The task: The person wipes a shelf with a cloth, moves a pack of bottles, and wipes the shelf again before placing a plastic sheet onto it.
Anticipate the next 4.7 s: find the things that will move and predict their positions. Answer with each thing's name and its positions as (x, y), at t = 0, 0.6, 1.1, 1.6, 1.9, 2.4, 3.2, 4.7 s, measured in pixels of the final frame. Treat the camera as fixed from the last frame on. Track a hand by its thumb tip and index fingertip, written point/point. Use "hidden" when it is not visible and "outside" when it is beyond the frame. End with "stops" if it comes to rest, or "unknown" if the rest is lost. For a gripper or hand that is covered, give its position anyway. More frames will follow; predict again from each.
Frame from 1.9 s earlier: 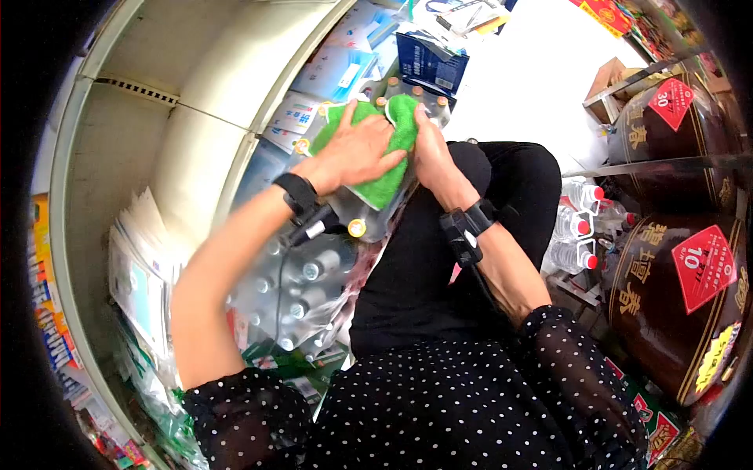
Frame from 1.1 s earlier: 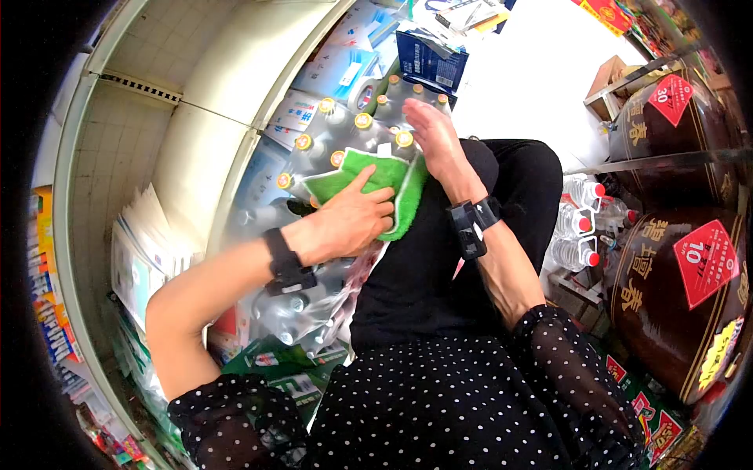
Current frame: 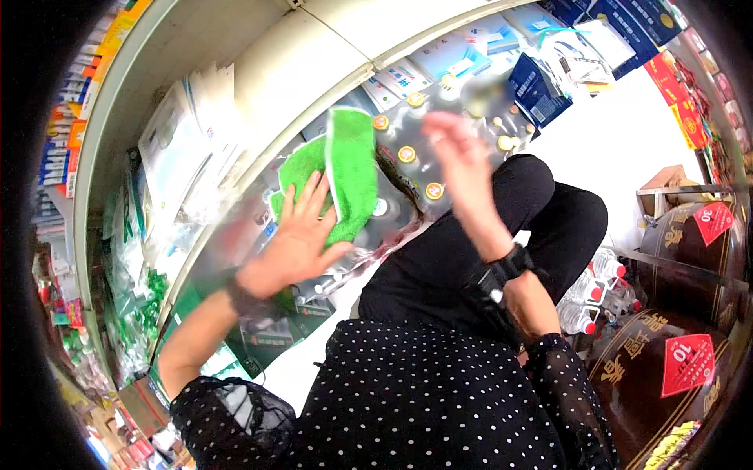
green cleaning cloth: (335, 172) (342, 179) (292, 196) (269, 187) (303, 261) (299, 171) (393, 192) (292, 52)
left hand: (347, 242)/(339, 195) (356, 243)/(351, 206) (305, 230)/(290, 204) (260, 197)/(274, 192) (286, 251)/(305, 248) (331, 200)/(313, 171) (387, 248)/(381, 235) (315, 36)/(301, 33)
right hand: (432, 136)/(428, 121) (388, 175)/(380, 163) (356, 199)/(364, 157) (358, 198)/(364, 157) (358, 198)/(362, 157) (356, 200)/(362, 159) (455, 162)/(449, 145) (448, 97)/(458, 76)

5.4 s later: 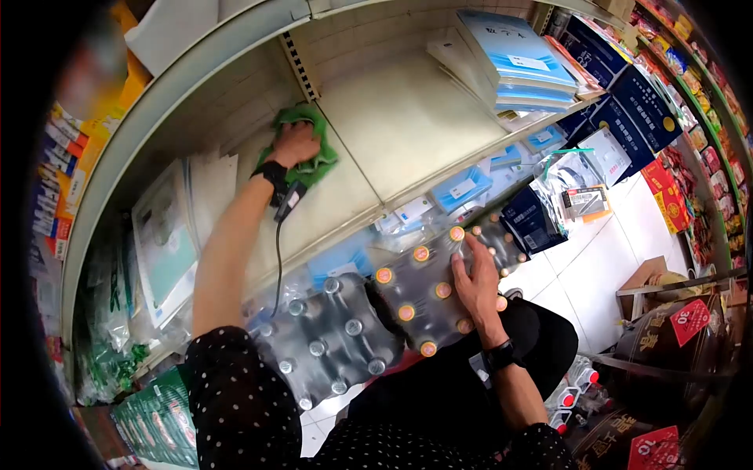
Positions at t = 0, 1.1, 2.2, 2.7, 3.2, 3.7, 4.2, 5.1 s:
green cleaning cloth: (301, 143) (307, 127) (302, 158) (299, 122) (293, 185) (296, 160) (285, 147) (303, 138)
left hand: (318, 139)/(309, 126) (320, 118)/(311, 109) (324, 151)/(311, 140) (308, 112)/(300, 113) (299, 170)/(296, 173) (303, 143)/(293, 141) (290, 136)/(281, 129) (313, 122)/(298, 114)
right hand: (457, 256)/(469, 233) (395, 154)/(418, 131) stops

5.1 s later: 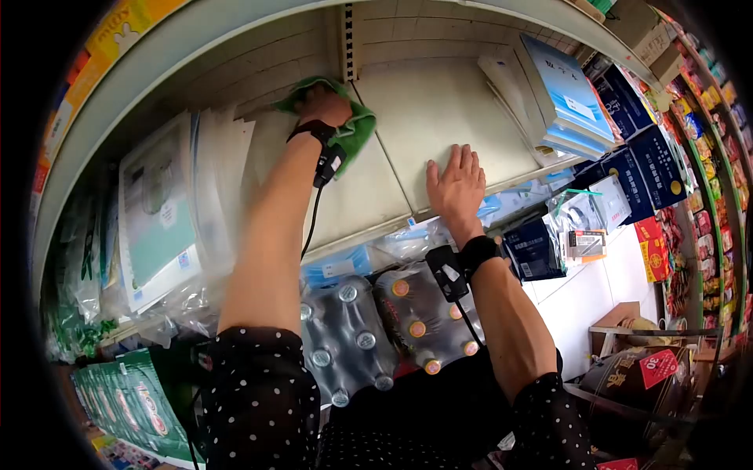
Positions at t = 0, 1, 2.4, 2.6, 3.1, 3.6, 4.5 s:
green cleaning cloth: (331, 119) (305, 195) (320, 182) (319, 145) (286, 126) (308, 181) (284, 124)
left hand: (347, 105)/(330, 91) (321, 189)/(304, 185) (343, 174)/(329, 158) (339, 130)/(324, 117) (283, 111)/(272, 103) (320, 172)/(308, 173) (292, 101)/(272, 98)

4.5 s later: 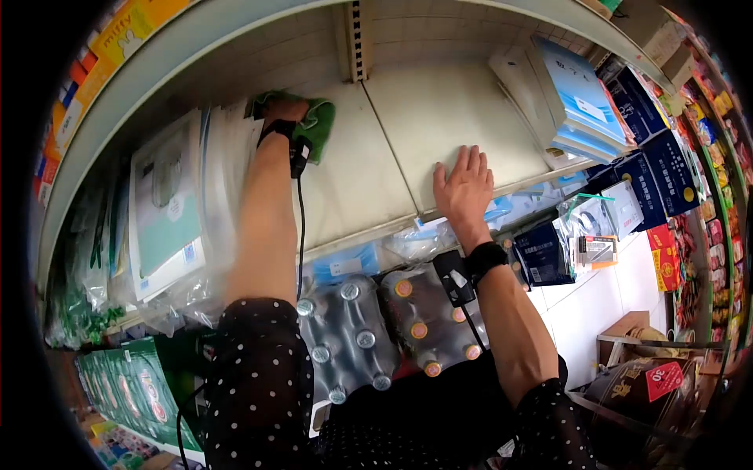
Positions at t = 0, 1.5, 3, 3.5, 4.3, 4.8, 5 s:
green cleaning cloth: (295, 122) (315, 159) (342, 136) (338, 108) (346, 128) (300, 117) (293, 111)
left hand: (303, 100)/(283, 96) (325, 153)/(326, 134) (334, 105)/(329, 100) (353, 103)/(346, 84) (359, 126)/(366, 102) (313, 102)/(296, 103) (307, 102)/(321, 96)

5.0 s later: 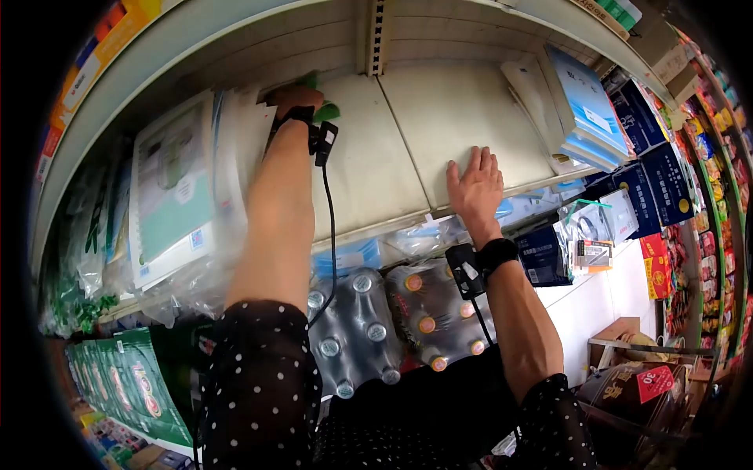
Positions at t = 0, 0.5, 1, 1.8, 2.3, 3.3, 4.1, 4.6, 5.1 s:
green cleaning cloth: (306, 100) (304, 107) (309, 127) (295, 100) (293, 106) (340, 209) (398, 184) (390, 181) (375, 149)
left hand: (321, 93)/(335, 87) (320, 100)/(299, 96) (325, 118)/(311, 106) (311, 98)/(277, 90) (303, 109)/(295, 92) (316, 220)/(354, 226) (382, 206)/(439, 200) (369, 196)/(417, 193) (380, 167)/(415, 146)

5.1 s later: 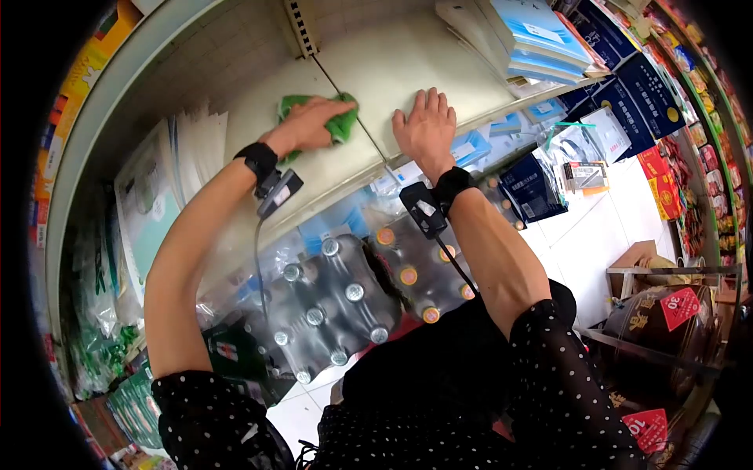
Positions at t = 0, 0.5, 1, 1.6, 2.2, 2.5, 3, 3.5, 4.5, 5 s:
green cleaning cloth: (318, 121) (304, 175) (308, 168) (332, 128) (274, 189) (279, 182) (259, 147) (257, 142) (327, 159) (330, 110)
left hand: (327, 136)/(356, 106) (304, 183)/(342, 177) (300, 188)/(342, 164) (346, 123)/(339, 103) (275, 185)/(262, 205) (280, 181)/(267, 193) (260, 144)/(241, 138) (262, 140)/(244, 133) (320, 149)/(306, 147) (313, 100)/(306, 94)

